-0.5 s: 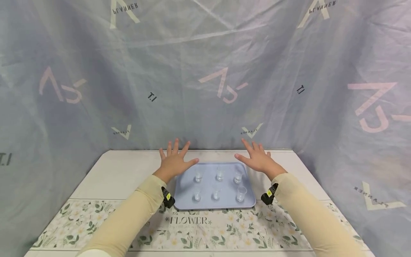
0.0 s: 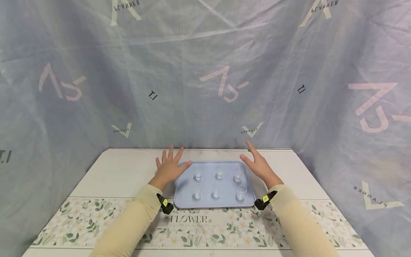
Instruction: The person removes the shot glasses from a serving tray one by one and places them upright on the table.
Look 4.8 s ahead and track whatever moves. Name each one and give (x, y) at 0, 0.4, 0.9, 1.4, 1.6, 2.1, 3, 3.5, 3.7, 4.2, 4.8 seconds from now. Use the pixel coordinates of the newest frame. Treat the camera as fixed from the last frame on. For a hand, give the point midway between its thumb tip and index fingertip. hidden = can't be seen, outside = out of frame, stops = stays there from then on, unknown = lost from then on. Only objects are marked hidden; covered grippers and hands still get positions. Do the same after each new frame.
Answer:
clear shot glass: (238, 176) (238, 176) (238, 176) (238, 176) (238, 176) (240, 173) (240, 173) (252, 169) (257, 168) (278, 168) (294, 170)
left hand: (187, 155) (187, 163) (187, 172) stops
right hand: (245, 148) (248, 154) (246, 163) (241, 168) (239, 170) (238, 173) (240, 174) (252, 169) (257, 169) (278, 169) (295, 170)

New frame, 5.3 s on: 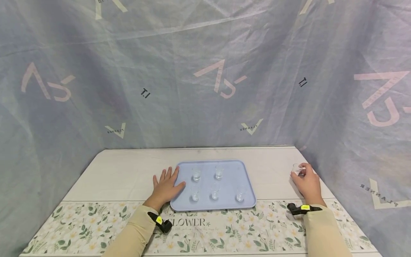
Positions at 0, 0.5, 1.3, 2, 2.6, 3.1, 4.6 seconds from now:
clear shot glass: (240, 194) (240, 194) (240, 194) (240, 194) (240, 194) (241, 192) (255, 175)
right hand: (298, 171) (296, 164) (274, 165) (249, 178) (241, 189) (241, 192) (253, 174)

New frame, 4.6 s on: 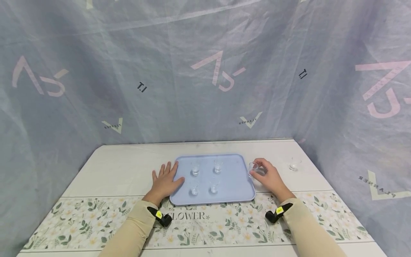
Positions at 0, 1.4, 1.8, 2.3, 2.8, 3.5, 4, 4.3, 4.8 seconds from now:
clear shot glass: (254, 169) (268, 164) stops
right hand: (252, 168) (267, 164) (267, 161) (257, 155) (238, 155) (219, 161) stops

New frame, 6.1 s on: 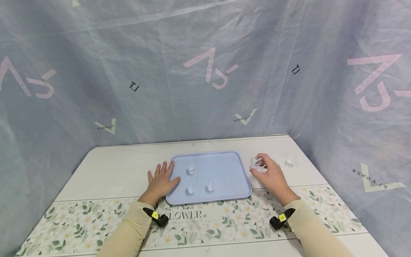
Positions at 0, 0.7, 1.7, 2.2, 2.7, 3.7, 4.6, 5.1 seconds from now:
clear shot glass: (256, 164) (286, 167) (299, 170) (300, 170) (299, 169) hidden (299, 170) (299, 170)
right hand: (254, 164) (286, 166) (300, 170) (301, 170) (299, 167) (268, 157) (227, 167) (217, 174)

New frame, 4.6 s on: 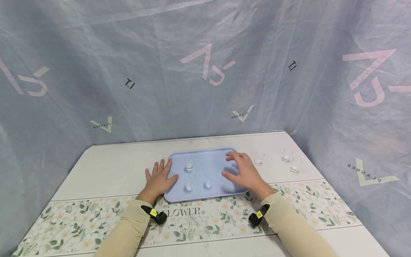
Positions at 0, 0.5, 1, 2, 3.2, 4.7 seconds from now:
clear shot glass: (208, 182) (208, 182) (208, 182) (209, 179) (253, 169) (269, 167)
right hand: (225, 164) (215, 171) (210, 177) (208, 180) (252, 169) (270, 166)

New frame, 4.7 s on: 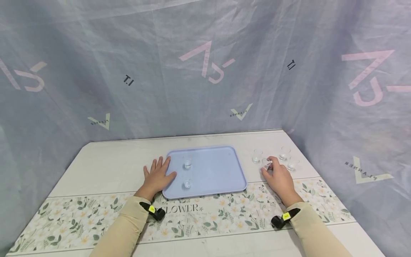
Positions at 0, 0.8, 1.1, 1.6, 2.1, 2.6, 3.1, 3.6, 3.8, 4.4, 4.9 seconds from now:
right hand: (267, 164) (267, 164) (267, 164) (267, 164) (264, 158) (241, 148) (212, 151) (195, 155) (190, 157) (186, 160) (186, 160)

